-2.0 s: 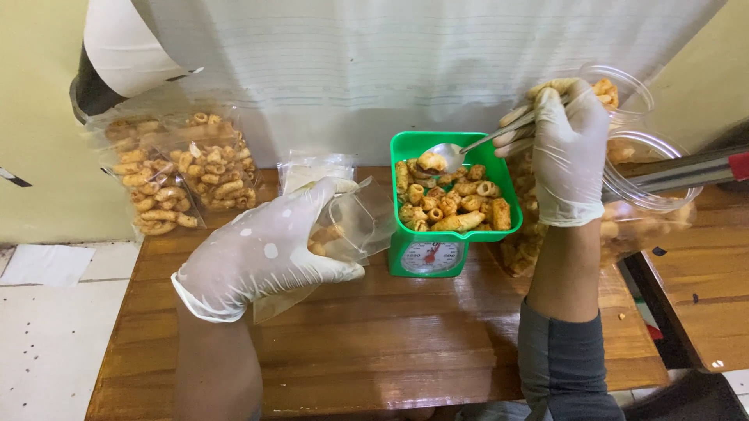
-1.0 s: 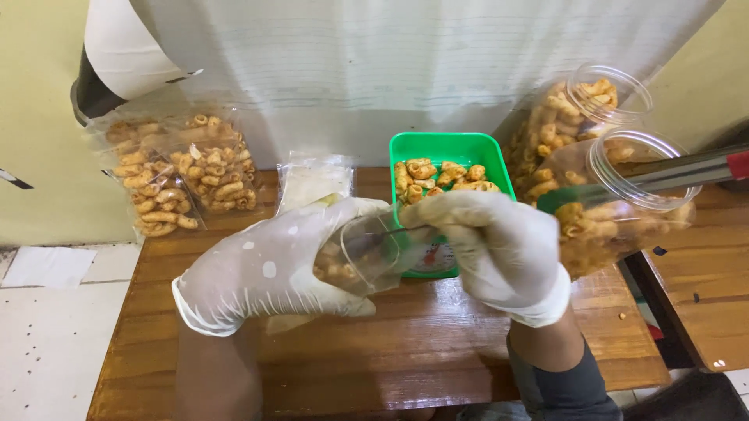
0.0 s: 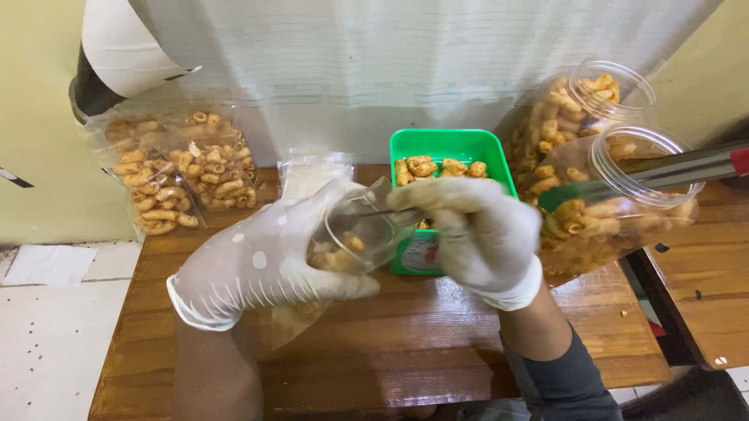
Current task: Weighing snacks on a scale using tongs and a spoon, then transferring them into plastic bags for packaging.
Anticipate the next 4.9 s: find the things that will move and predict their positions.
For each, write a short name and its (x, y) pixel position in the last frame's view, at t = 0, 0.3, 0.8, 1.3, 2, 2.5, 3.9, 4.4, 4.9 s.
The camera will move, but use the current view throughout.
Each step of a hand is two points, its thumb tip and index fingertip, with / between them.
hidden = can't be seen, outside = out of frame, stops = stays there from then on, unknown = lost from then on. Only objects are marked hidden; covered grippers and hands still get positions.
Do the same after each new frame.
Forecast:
metal spoon: (384, 212) (383, 206) (402, 189) (398, 201) (479, 128) (463, 144) (473, 138) (451, 163) (408, 207)
clear plastic zip bag: (342, 248) (343, 240) (359, 230) (341, 222) (331, 236) (329, 238) (331, 239) (333, 244) (331, 256)
left hand: (375, 290)/(369, 217) (377, 289)/(380, 190) (361, 292)/(366, 169) (386, 257)/(382, 157) (356, 263)/(355, 191) (355, 265)/(353, 190) (358, 268)/(356, 193) (368, 273)/(345, 231) (362, 292)/(370, 208)
right hand: (432, 204)/(410, 197) (442, 176)/(430, 174) (489, 149)/(479, 149) (466, 182)/(455, 179) (531, 96)/(522, 102) (510, 95)/(500, 102) (533, 86)/(521, 92) (524, 100)/(508, 108) (473, 203)/(451, 188)

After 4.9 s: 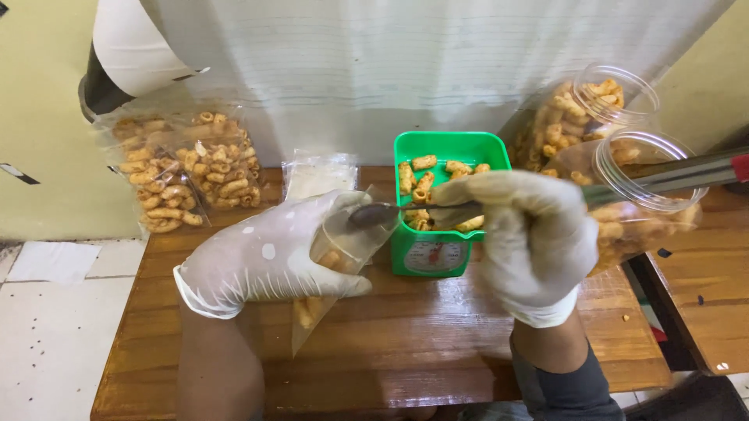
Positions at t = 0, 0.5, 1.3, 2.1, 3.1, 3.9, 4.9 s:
metal spoon: (412, 207) (383, 235) (477, 127) (481, 140) (414, 218) (382, 237) (475, 132)
clear plastic zip bag: (335, 255) (342, 256) (332, 244) (330, 245) (332, 271) (347, 262) (328, 240)
left hand: (365, 291)/(374, 208) (366, 300)/(396, 210) (361, 279)/(359, 192) (357, 278)/(357, 197) (369, 312)/(387, 224) (365, 301)/(385, 208) (348, 272)/(351, 194)
right hand: (478, 203)/(456, 189) (443, 237)/(420, 225) (516, 109)/(507, 111) (536, 100)/(531, 97) (484, 250)/(478, 229) (442, 237)/(412, 231) (543, 94)/(538, 94)

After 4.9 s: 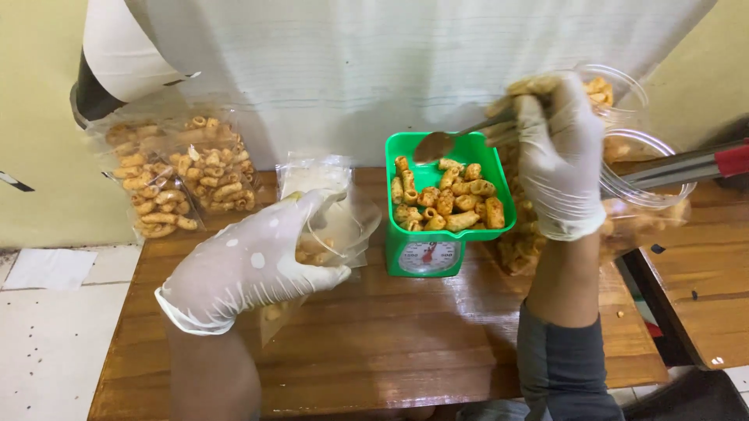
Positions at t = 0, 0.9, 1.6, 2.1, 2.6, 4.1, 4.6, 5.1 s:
metal spoon: (466, 132) (440, 141) (451, 153) (455, 155) (452, 156) (381, 244) (521, 160) (481, 143)
clear plastic zip bag: (322, 242) (320, 245) (319, 244) (318, 244) (318, 245) (341, 269) (318, 248) (319, 248)
left hand: (342, 273)/(344, 196) (337, 275)/(341, 199) (339, 274)/(338, 201) (338, 271)/(340, 200) (341, 271)/(340, 204) (358, 309)/(390, 211) (348, 279)/(352, 194) (347, 277)/(344, 199)
right hand: (531, 94)/(526, 94) (480, 110)/(473, 106) (496, 111)/(486, 109) (500, 114)/(492, 110) (490, 109)/(483, 109) (444, 232)/(423, 230) (611, 124)/(608, 113) (541, 108)/(534, 108)

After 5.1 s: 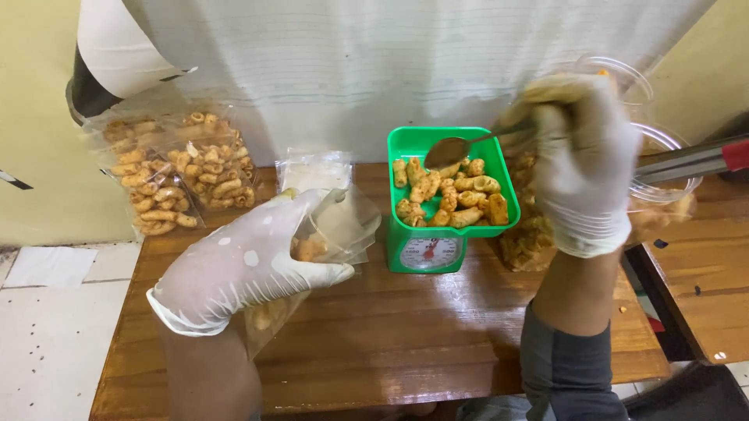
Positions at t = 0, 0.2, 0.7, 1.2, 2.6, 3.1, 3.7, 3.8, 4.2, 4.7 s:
metal spoon: (482, 138) (528, 172) (471, 173) (494, 139) (489, 144) (361, 218) (390, 227) (396, 216) (397, 208) (383, 212)
clear plastic zip bag: (318, 246) (317, 247) (317, 247) (317, 245) (332, 252) (320, 254) (332, 252) stops
left hand: (346, 275)/(343, 196) (347, 271)/(342, 194) (347, 271)/(342, 206) (348, 269)/(341, 208) (359, 279)/(346, 228) (352, 279)/(362, 214) (355, 297)/(377, 195) (355, 293)/(374, 190) (352, 289)/(370, 188) (352, 285)/(370, 186)
right hand: (544, 102)/(536, 102) (601, 105)/(600, 105) (530, 123)/(520, 121) (553, 96)/(542, 94) (551, 93)/(545, 89) (418, 207)/(400, 198) (454, 209)/(440, 198) (464, 204)/(457, 187) (484, 201)/(476, 183) (450, 217)/(433, 204)

